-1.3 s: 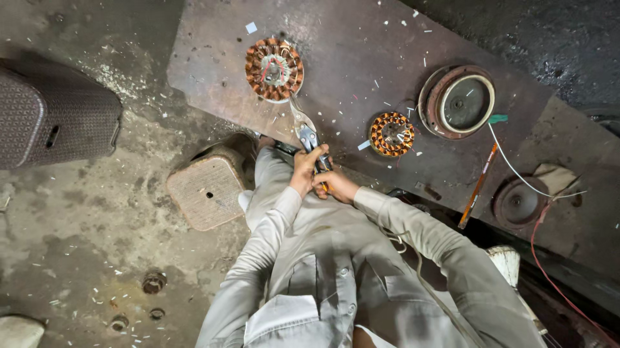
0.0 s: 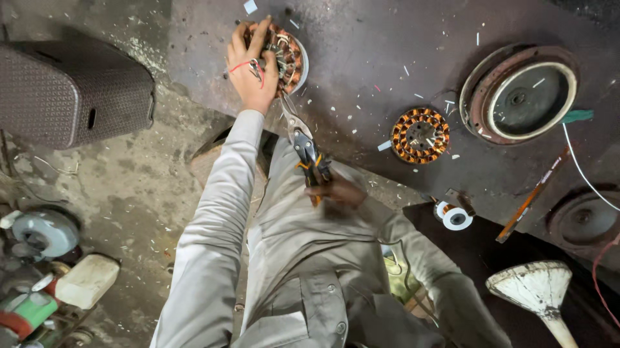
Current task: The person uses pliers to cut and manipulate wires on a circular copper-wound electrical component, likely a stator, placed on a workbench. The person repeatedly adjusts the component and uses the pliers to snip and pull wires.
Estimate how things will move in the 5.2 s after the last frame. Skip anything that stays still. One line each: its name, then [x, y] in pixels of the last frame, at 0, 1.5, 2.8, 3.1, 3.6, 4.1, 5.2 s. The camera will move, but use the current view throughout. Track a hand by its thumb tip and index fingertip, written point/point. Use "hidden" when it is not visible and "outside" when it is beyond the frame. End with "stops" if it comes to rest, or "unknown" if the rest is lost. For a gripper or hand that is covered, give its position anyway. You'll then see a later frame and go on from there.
snips with black and orange handles: [307, 153] [308, 154] [309, 184] [293, 166] [291, 166] [290, 163] [312, 188]
dull copper stator with red lead wires: [276, 61] [272, 59] [302, 105] [298, 104] [298, 101] stops
left hand: [265, 55]/[267, 18] [263, 54]/[264, 21] [300, 101]/[317, 82] [294, 95]/[315, 80] [295, 92]/[314, 78] [297, 92]/[316, 76] [298, 91]/[309, 66]
right hand: [308, 189]/[309, 186] [305, 179]/[299, 163] [299, 213]/[304, 190] [281, 183]/[301, 164] [280, 186]/[301, 161] [283, 186]/[305, 161] [310, 219]/[306, 193]

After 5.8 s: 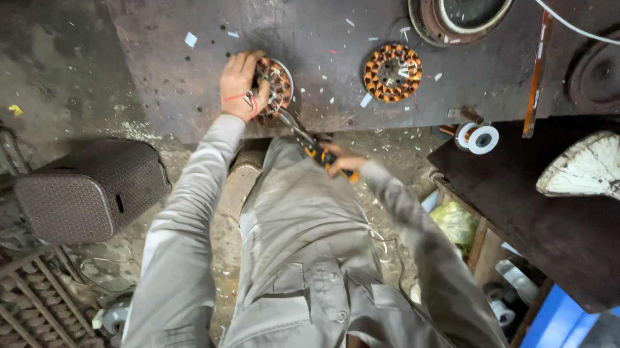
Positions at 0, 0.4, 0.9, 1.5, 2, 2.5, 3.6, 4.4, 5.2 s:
snips with black and orange handles: [316, 148] [313, 150] [305, 156] [300, 161] [299, 165] [310, 174] [298, 170] [291, 165] [284, 154]
left hand: [260, 80]/[262, 53] [269, 85]/[274, 58] [267, 89]/[277, 61] [266, 85]/[277, 59] [265, 88]/[277, 62] [268, 90]/[283, 66] [261, 88]/[271, 63] stops
right hand: [332, 177]/[317, 152] [319, 166]/[314, 144] [309, 171]/[313, 147] [298, 175]/[311, 138] [296, 182]/[302, 159] [309, 195]/[312, 172] [288, 185]/[295, 157] [288, 180]/[299, 155] [271, 160]/[286, 136]

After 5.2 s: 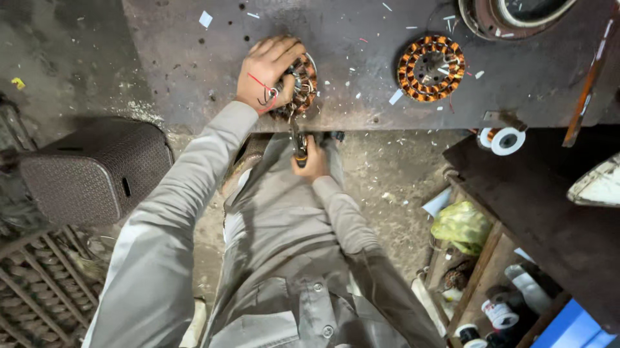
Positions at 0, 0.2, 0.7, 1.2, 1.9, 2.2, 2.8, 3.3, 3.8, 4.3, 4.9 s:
snips with black and orange handles: [299, 147] [308, 152] [314, 152] [328, 163] [336, 163] [329, 145] [307, 149] [305, 154] [312, 155] [329, 165] [346, 144]
right hand: [286, 153]/[303, 128] [293, 166]/[308, 131] [309, 170]/[319, 145] [333, 188]/[325, 170] [339, 189]/[330, 172] [332, 173]/[328, 151] [305, 163]/[320, 136] [300, 170]/[312, 138] [307, 177]/[318, 151] [328, 191]/[330, 171] [349, 167]/[341, 147]

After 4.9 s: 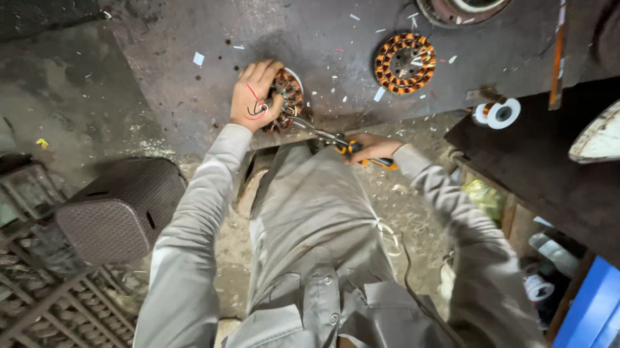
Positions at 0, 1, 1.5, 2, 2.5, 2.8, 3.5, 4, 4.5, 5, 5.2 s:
snips with black and orange handles: [342, 144] [310, 162] [316, 163] [320, 166] [321, 159] [326, 161] [332, 153] [327, 151] [321, 149] [322, 165] [338, 174]
dull copper stator with red lead wires: [276, 99] [284, 111] [284, 108] [284, 106] [284, 101] [284, 97] [280, 92] [280, 92] [281, 91] [288, 106] [298, 118]
left hand: [277, 94]/[279, 64] [283, 108]/[291, 79] [283, 104]/[292, 75] [284, 101]/[295, 72] [287, 93]/[295, 68] [290, 91]/[296, 62] [341, 147]/[327, 122] [338, 141]/[335, 135] [297, 77]/[300, 51] [288, 103]/[296, 79] [300, 115]/[307, 92]
right hand: [348, 164]/[339, 148] [308, 175]/[312, 144] [318, 182]/[323, 154] [318, 184]/[318, 155] [327, 178]/[333, 160] [328, 182]/[322, 171] [334, 180]/[323, 158] [326, 180]/[325, 143] [327, 180]/[328, 154] [323, 189]/[323, 156] [345, 199]/[340, 170]

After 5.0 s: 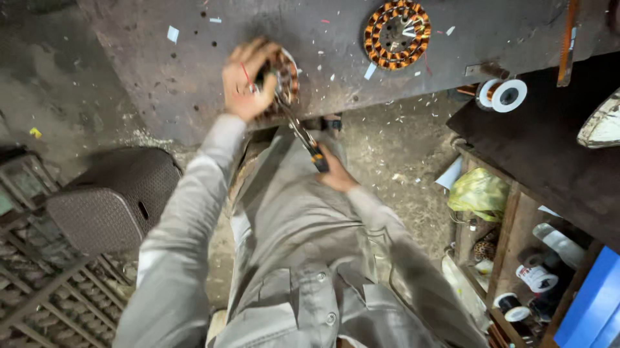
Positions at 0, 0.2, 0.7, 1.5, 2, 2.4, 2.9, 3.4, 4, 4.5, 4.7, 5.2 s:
snips with black and orange handles: [312, 149] [330, 158] [323, 146] [328, 163] [330, 165] [333, 168] [322, 154] [326, 140] [323, 146] [328, 155] [320, 152] [328, 153]
dull copper stator with red lead wires: [270, 82] [282, 96] stops
left hand: [269, 78]/[276, 50] [282, 92]/[289, 65] [279, 100]/[291, 66] [280, 94]/[291, 64] [279, 94]/[292, 64] [278, 95]/[290, 66] [280, 94]/[289, 65] [282, 95]/[291, 67] [280, 92]/[292, 64] stops
right hand: [314, 174]/[314, 139] [337, 185]/[331, 154] [321, 156]/[325, 135] [339, 192]/[330, 159] [343, 197]/[333, 160] [345, 198]/[331, 168] [319, 168]/[325, 137] [319, 148]/[334, 122] [322, 160]/[325, 136] [326, 180]/[326, 138] [318, 170]/[326, 143] [327, 175]/[327, 139]

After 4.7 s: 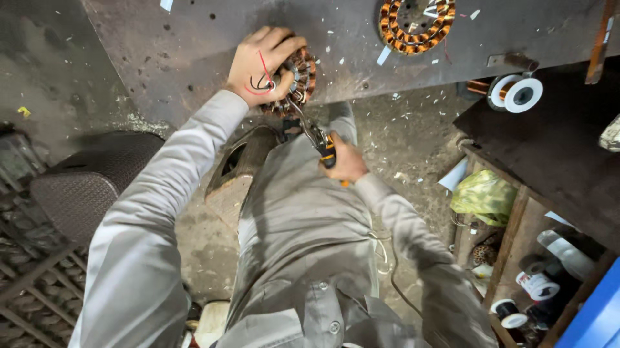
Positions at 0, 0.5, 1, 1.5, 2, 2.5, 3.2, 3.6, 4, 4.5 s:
snips with black and orange handles: [323, 144] [331, 145] [331, 152] [339, 143] [347, 144] [348, 133] [340, 130] [332, 137] [332, 133] [336, 143]
dull copper stator with red lead wires: [286, 79] [286, 83] [285, 80] [282, 73] [287, 68] [273, 66] [273, 66] [273, 66] [278, 51] [278, 53]
left hand: [286, 74]/[301, 41] [286, 71]/[300, 40] [285, 72]/[300, 41] [287, 73]/[300, 39] [288, 66]/[298, 28] [285, 98]/[269, 91] [354, 114]/[341, 112] [336, 121]/[308, 114] [297, 30]/outside [294, 37]/[276, 24]
right hand: [320, 163]/[329, 134] [329, 168]/[331, 130] [335, 179]/[331, 150] [343, 172]/[335, 142] [358, 175]/[341, 150] [356, 158]/[343, 146] [342, 154]/[337, 151] [335, 171]/[332, 164] [336, 173]/[332, 174] [348, 178]/[344, 176]

